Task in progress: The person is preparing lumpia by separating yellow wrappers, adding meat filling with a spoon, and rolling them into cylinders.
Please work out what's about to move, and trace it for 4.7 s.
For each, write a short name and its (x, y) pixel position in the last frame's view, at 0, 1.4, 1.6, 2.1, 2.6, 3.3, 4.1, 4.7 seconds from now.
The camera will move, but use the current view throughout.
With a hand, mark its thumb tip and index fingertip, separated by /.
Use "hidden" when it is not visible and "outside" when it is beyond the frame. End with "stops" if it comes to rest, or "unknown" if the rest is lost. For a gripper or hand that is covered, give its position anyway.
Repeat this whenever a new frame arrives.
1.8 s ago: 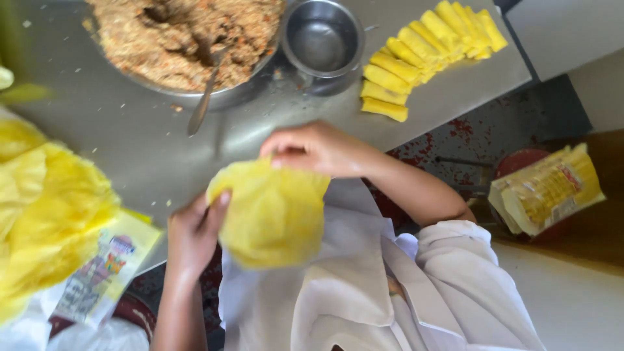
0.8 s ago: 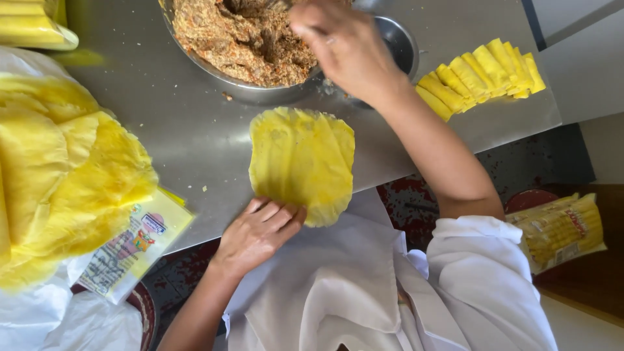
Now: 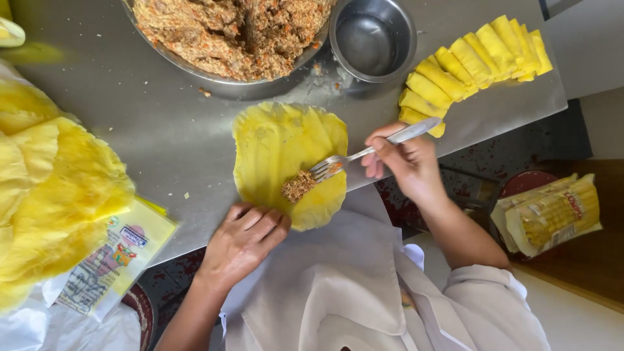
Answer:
metal fork: (372, 149) (328, 48) (229, 69) stops
yellow lumpia wrapper: (290, 164) (295, 171) (296, 162) (296, 156) (297, 151) (286, 145) (269, 154) (281, 148)
left hand: (282, 222)/(283, 224) (278, 218)/(286, 221) (277, 189)/(271, 197) (292, 208)/(304, 197) (295, 185)/(307, 169) (292, 188)/(298, 174) (293, 181)/(297, 169) (290, 188)/(291, 175)
right hand: (376, 141)/(367, 143) (329, 40)/(325, 71) (283, 67)/(243, 54) (328, 193)/(308, 186) (353, 172)/(335, 157) (307, 185)/(294, 171) (283, 159)/(251, 117) (319, 175)/(296, 168)

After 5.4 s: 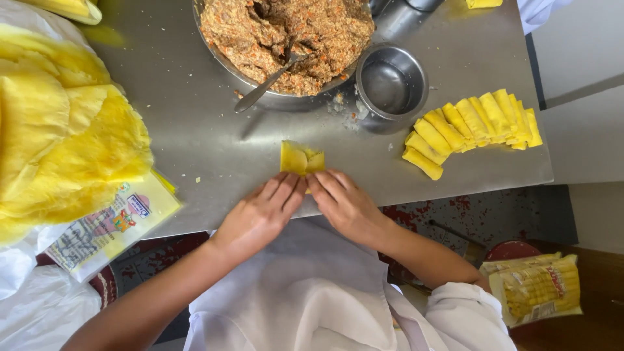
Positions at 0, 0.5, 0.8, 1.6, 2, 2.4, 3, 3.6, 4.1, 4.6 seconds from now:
yellow lumpia wrapper: (302, 164) (301, 160) (300, 158) (314, 183) (358, 182) (406, 161) (410, 167) stops
yellow lumpia wrapper: hidden hidden hidden hidden hidden hidden hidden (306, 184) (365, 177) (296, 244)
torn yellow wrapper piece: hidden hidden hidden hidden hidden hidden hidden hidden (164, 178) (67, 136)
left hand: (289, 193)/(302, 185) (291, 182)/(294, 178) (283, 169)/(289, 165) (301, 202)/(303, 176) (248, 181)/(236, 176) (22, 138)/(22, 131) (89, 183)/(101, 182) (285, 232)/(281, 210) (123, 192)/(112, 203) (252, 235)/(252, 225)
right hand: (311, 200)/(304, 182) (312, 182)/(306, 162) (310, 174)/(307, 154) (319, 179)/(307, 160) (363, 192)/(356, 173) (409, 166)/(418, 156) (290, 225)/(289, 206) (311, 148)/(313, 135) (364, 171)/(361, 154) (314, 226)/(307, 216)

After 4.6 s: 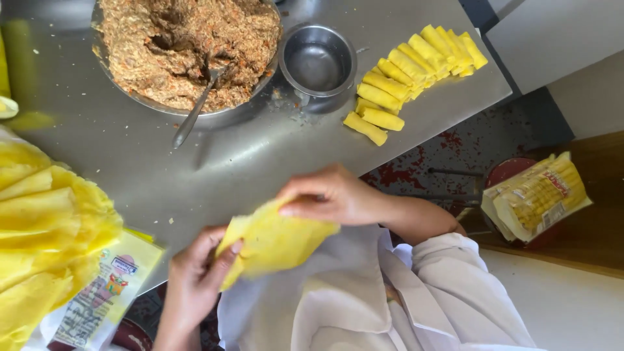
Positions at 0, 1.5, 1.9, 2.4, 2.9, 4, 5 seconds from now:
metal fork: (199, 104) (294, 45) (324, 154) (297, 157) (217, 113) stops
yellow lumpia wrapper: (276, 237) (247, 185) (246, 183) (244, 187) (249, 168) (238, 175) (252, 188)
left hand: (235, 243)/(233, 233) (240, 233)/(261, 223) (253, 247)/(253, 242) (252, 244)/(253, 244) (223, 182)/(217, 181) (201, 228)/(208, 213) (254, 221)/(263, 207)
right hand: (281, 214)/(272, 207) (288, 41)/(279, 49) (318, 153)/(310, 157) (295, 153)/(287, 157) (260, 98)/(224, 87) (301, 177)/(278, 173) (258, 187)/(246, 164)

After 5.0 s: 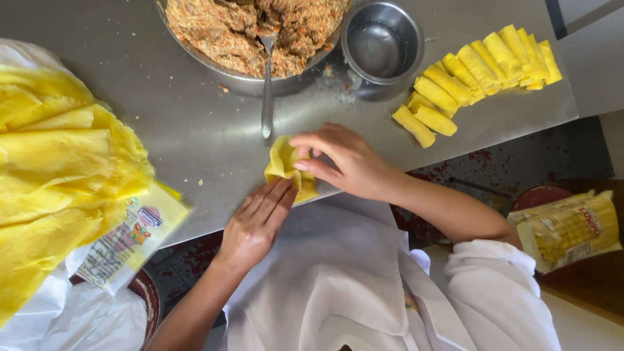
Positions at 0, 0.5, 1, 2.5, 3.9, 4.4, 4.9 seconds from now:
yellow lumpia wrapper: (290, 171) (286, 175) (290, 171) (296, 163) (291, 153) (332, 190) (531, 42)
left hand: (285, 204)/(296, 193) (287, 208)/(296, 195) (285, 201)/(292, 191) (275, 197)/(291, 188) (281, 165)/(283, 144) (297, 197)/(298, 179) (295, 190)/(296, 177)
right hand: (296, 171)/(288, 145) (270, 145)/(259, 126) (334, 133)/(337, 84) (314, 187)/(298, 184) (298, 161)/(295, 147) (345, 187)/(327, 171) (532, 54)/(548, 32)

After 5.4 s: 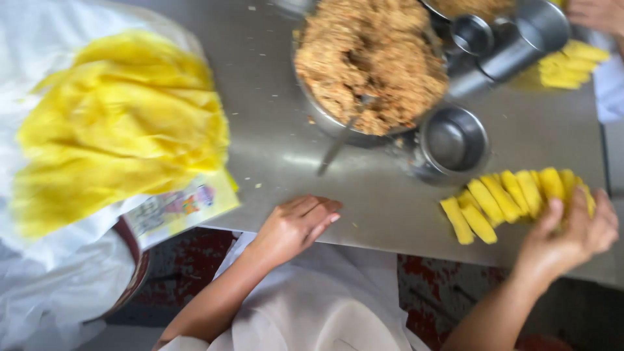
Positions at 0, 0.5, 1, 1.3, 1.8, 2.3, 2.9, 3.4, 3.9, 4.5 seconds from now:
metal fork: (342, 137) (342, 137) (342, 137) (342, 137) (342, 137) (368, 105) (435, 94) (380, 210) (375, 192) (346, 117)
yellow lumpia wrapper: hidden (158, 114) (173, 135) (357, 215) (331, 233) (311, 201) (313, 199) (313, 198) (312, 201) (316, 186)
left hand: (334, 216)/(337, 207) (148, 119)/(152, 120) (160, 104)/(163, 105) (331, 208)/(334, 215) (284, 197)/(288, 174) (310, 248)/(320, 244) (298, 238)/(319, 241) (301, 250)/(301, 249) (302, 251)/(301, 248) (313, 184)/(312, 175)
right hand: (560, 203)/(576, 190) (393, 205)/(393, 187) (386, 206)/(386, 187) (337, 219)/(349, 180) (369, 189)/(356, 173) (373, 119)/(363, 120) (433, 90)/(419, 93) (383, 203)/(374, 205) (380, 187)/(372, 187) (337, 181)/(331, 169)

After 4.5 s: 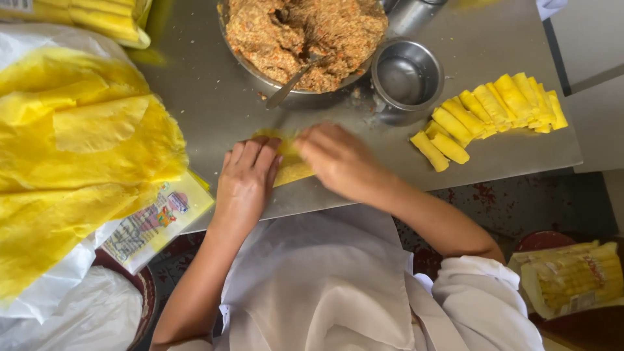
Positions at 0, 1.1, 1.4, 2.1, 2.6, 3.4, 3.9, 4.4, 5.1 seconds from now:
yellow lumpia wrapper: (286, 161) (273, 158) (274, 161) (287, 154) (284, 154) (286, 156) (284, 147) (283, 146) (295, 150)
left hand: (282, 160)/(278, 151) (286, 190)/(288, 172) (261, 194)/(266, 186) (298, 188)/(296, 171) (294, 187)/(296, 173) (284, 196)/(290, 182) (280, 181)/(289, 169) (275, 158)/(279, 157) (284, 162)/(289, 144)
right hand: (303, 149)/(293, 139) (307, 186)/(293, 177) (307, 188)/(297, 170) (365, 107)/(372, 84) (298, 168)/(276, 129) (313, 190)/(293, 168) (306, 170)/(291, 162) (298, 152)/(292, 145) (298, 158)/(294, 147)

